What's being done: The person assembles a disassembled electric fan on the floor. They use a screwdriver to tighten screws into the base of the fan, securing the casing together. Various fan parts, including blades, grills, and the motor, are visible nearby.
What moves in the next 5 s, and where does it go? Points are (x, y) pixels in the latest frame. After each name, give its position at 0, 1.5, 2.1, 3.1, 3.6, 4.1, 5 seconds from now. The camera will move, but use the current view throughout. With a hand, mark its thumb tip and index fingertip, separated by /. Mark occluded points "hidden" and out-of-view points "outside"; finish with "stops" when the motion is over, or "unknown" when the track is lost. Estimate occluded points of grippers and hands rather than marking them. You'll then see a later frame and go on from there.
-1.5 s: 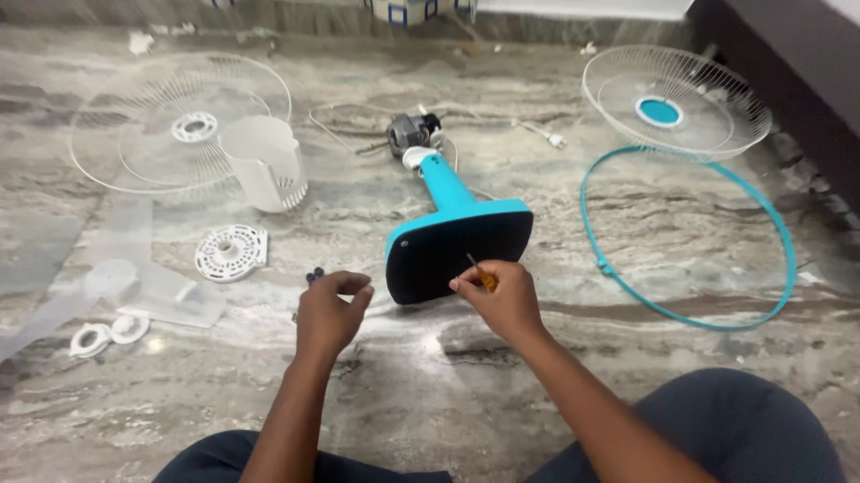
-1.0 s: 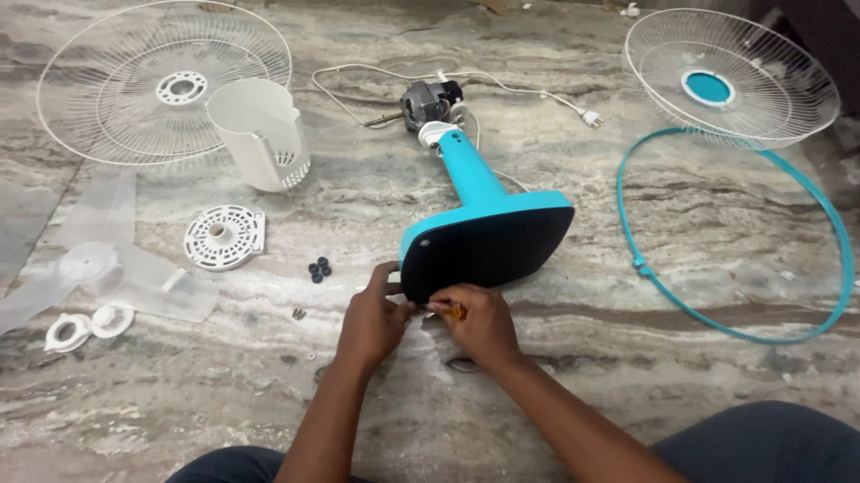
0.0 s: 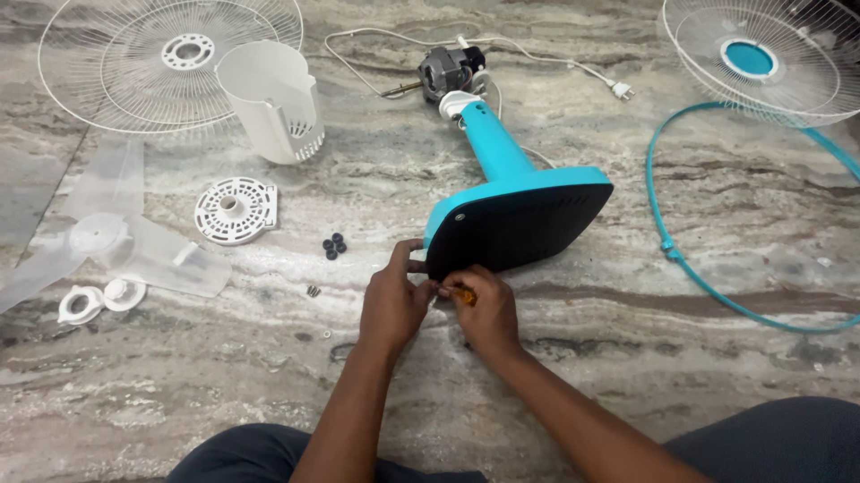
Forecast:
yellow-handled screwdriver: (461, 294) (460, 294) (466, 288) (482, 295) (466, 316) stops
right hand: (451, 291)/(450, 282) (453, 284)/(453, 281) (446, 285)/(456, 281) (472, 317)/(473, 310) (462, 327)/(473, 318) (464, 323)/(473, 313) (464, 322)/(469, 322)

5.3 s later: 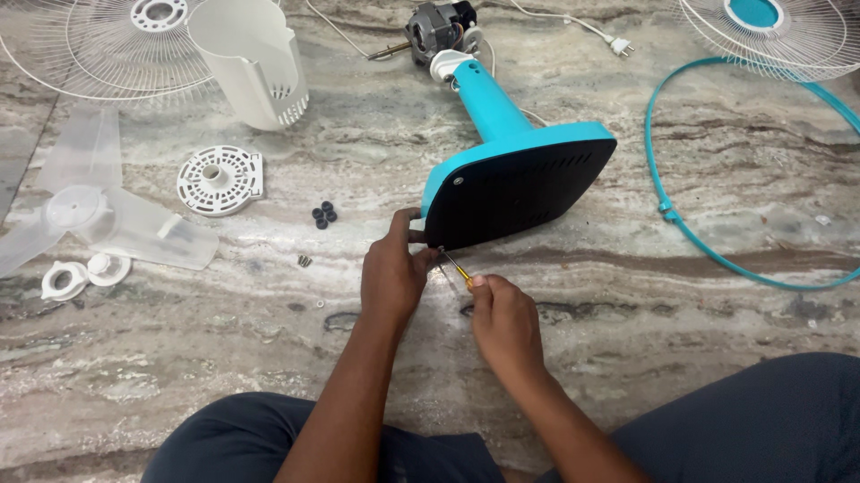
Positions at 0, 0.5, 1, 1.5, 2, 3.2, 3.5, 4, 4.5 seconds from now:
right hand: (473, 272)/(473, 286) (466, 281)/(472, 290) (454, 296)/(476, 278) (460, 283)/(471, 290) (465, 295)/(477, 282) (459, 284)/(465, 288) (460, 298)/(479, 274) (458, 288)/(466, 292) (461, 301)/(473, 280)

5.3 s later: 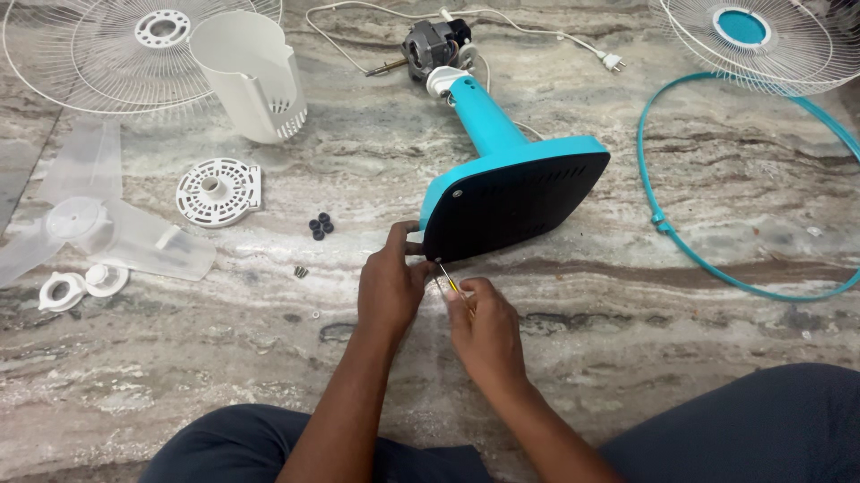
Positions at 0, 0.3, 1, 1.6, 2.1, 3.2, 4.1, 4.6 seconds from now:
right hand: (449, 293)/(461, 288) (458, 307)/(470, 299) (458, 298)/(449, 302) (456, 300)/(467, 317) (459, 292)/(448, 309) (461, 292)/(448, 312) (451, 294)/(463, 312) (463, 289)/(459, 310)

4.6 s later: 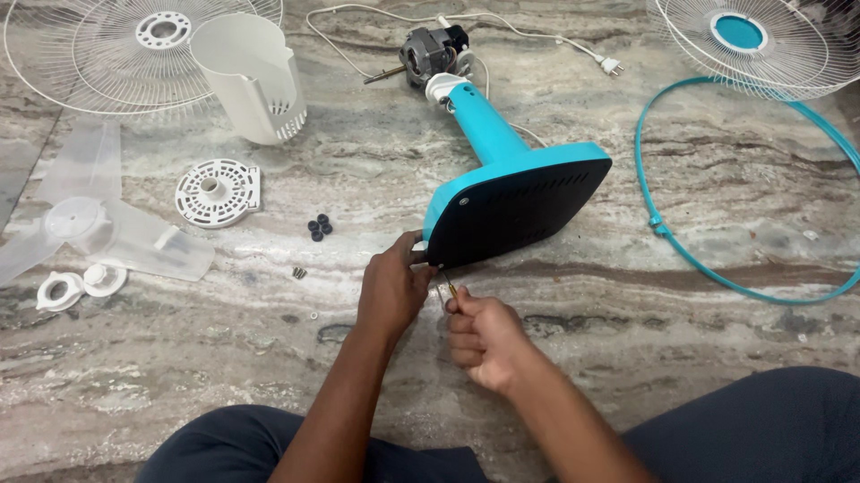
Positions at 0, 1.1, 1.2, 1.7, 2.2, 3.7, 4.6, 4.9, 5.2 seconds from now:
yellow-handled screwdriver: (453, 291) (470, 279) (468, 279) (461, 296) (463, 297) (454, 313) (475, 304) (492, 286) (497, 271)
left hand: (432, 270)/(427, 234) (436, 266)/(422, 230) (436, 266)/(422, 229) (421, 272)/(411, 234) (372, 302)/(363, 299) (371, 297)/(358, 298) (437, 302)/(441, 287) (464, 299)/(453, 284) (470, 286)/(458, 280)
right hand: (462, 289)/(458, 311) (459, 289)/(456, 299) (459, 290)/(451, 298) (443, 307)/(441, 304) (443, 311)/(444, 302) (440, 334)/(438, 325) (461, 308)/(457, 324) (473, 297)/(466, 302) (474, 295)/(476, 288)

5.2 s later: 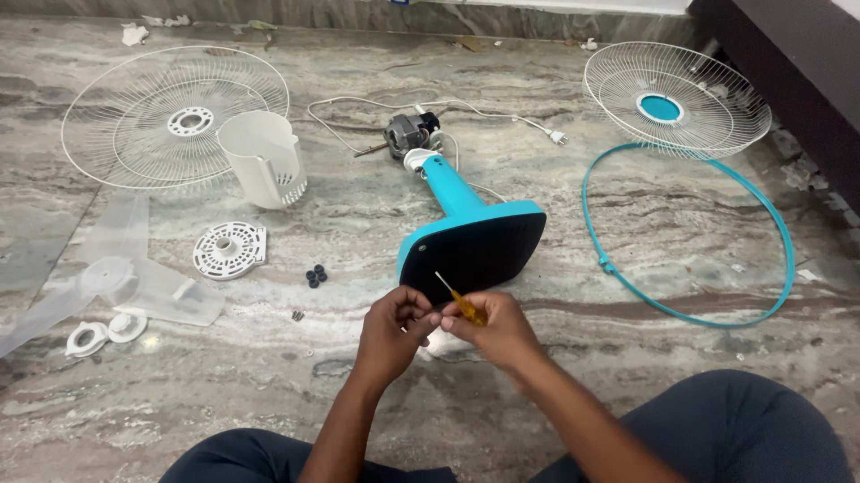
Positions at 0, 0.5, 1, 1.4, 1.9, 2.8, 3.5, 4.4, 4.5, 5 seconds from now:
yellow-handled screwdriver: (462, 302) (481, 279) (463, 284) (455, 290) (451, 294) (546, 232) (530, 234) (516, 237) stops
small metal screw: (438, 315) (457, 295) (446, 298) (439, 301) (468, 276) (520, 231) (504, 233) (492, 238) stops
small black rubber foot: (313, 283) (313, 283) (313, 283) (313, 283) (313, 283) (313, 283) hidden (312, 272) (310, 268) (383, 257)
left hand: (440, 315)/(430, 310) (424, 295)/(411, 289) (400, 288)/(388, 282) (407, 298)/(397, 299) (404, 284)/(392, 259) (445, 252)/(440, 208) (354, 247)/(348, 240) (320, 276)/(315, 272) (319, 269)/(313, 267) (391, 252)/(385, 242)
right hand: (443, 323)/(446, 317) (461, 298)/(465, 298) (449, 299)/(449, 300) (441, 307)/(445, 303) (437, 311)/(442, 310) (521, 236)/(522, 235) (505, 237)/(507, 240) (493, 241)/(494, 244) stops

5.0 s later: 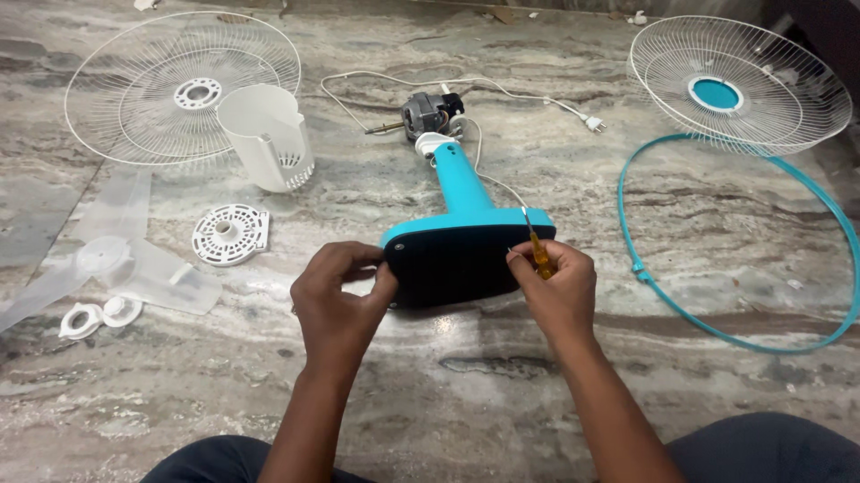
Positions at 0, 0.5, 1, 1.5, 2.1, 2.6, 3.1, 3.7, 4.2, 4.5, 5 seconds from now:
yellow-handled screwdriver: (537, 248) (534, 250) (533, 251) (530, 250) (527, 249) (527, 250) (526, 250) (525, 250) (527, 252) (525, 252) (517, 255)
small metal screw: (511, 250) (507, 252) (505, 252) (503, 252) (502, 252) (502, 252) (501, 253) (502, 254) (501, 254) (500, 255) (491, 261)
small black rubber foot: (380, 264) (396, 254) (390, 248) hidden hidden (383, 246) (381, 246) (396, 247) stops
left hand: (387, 264)/(380, 252) (400, 258)/(391, 245) (403, 254)/(383, 243) (403, 251)/(378, 214) (400, 251)/(374, 219) (399, 253)/(373, 221) (399, 251)/(374, 240) (402, 249)/(385, 245) (403, 253)/(385, 247) (400, 255)/(381, 252) (321, 250)/(312, 232)
right hand: (512, 252)/(513, 255) (508, 256)/(511, 259) (507, 256)/(508, 260) (505, 257)/(506, 259) (503, 257)/(506, 261) (504, 256)/(507, 260) (503, 257)/(505, 261) (502, 259)/(505, 261) (503, 258)/(506, 261) (502, 259)/(505, 262) (495, 266)/(496, 266)

